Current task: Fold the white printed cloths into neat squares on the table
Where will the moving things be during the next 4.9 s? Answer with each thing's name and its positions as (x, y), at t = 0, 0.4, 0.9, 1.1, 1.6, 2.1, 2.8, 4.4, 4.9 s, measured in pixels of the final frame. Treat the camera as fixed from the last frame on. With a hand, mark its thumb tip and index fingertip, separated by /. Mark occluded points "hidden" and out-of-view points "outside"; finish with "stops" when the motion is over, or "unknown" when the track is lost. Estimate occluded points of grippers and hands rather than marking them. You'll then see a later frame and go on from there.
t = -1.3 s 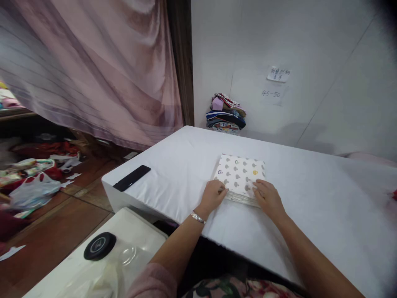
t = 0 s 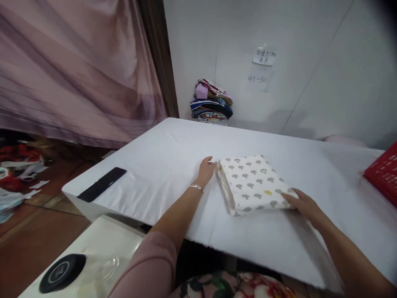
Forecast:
left hand: (215, 163)/(212, 158) (225, 180)/(226, 183) (229, 190)/(234, 187) (228, 187)/(231, 188) (231, 187)/(231, 189) (231, 186)/(234, 190) (232, 183)/(229, 190) (229, 183)/(226, 184) (230, 183)/(230, 186)
right hand: (284, 191)/(288, 188) (268, 185)/(265, 185) (230, 182)/(233, 186) (232, 181)/(235, 187) (234, 181)/(235, 182) (230, 182)/(233, 187) (235, 182)/(234, 185) (235, 184)/(233, 181) (234, 185)/(233, 182)

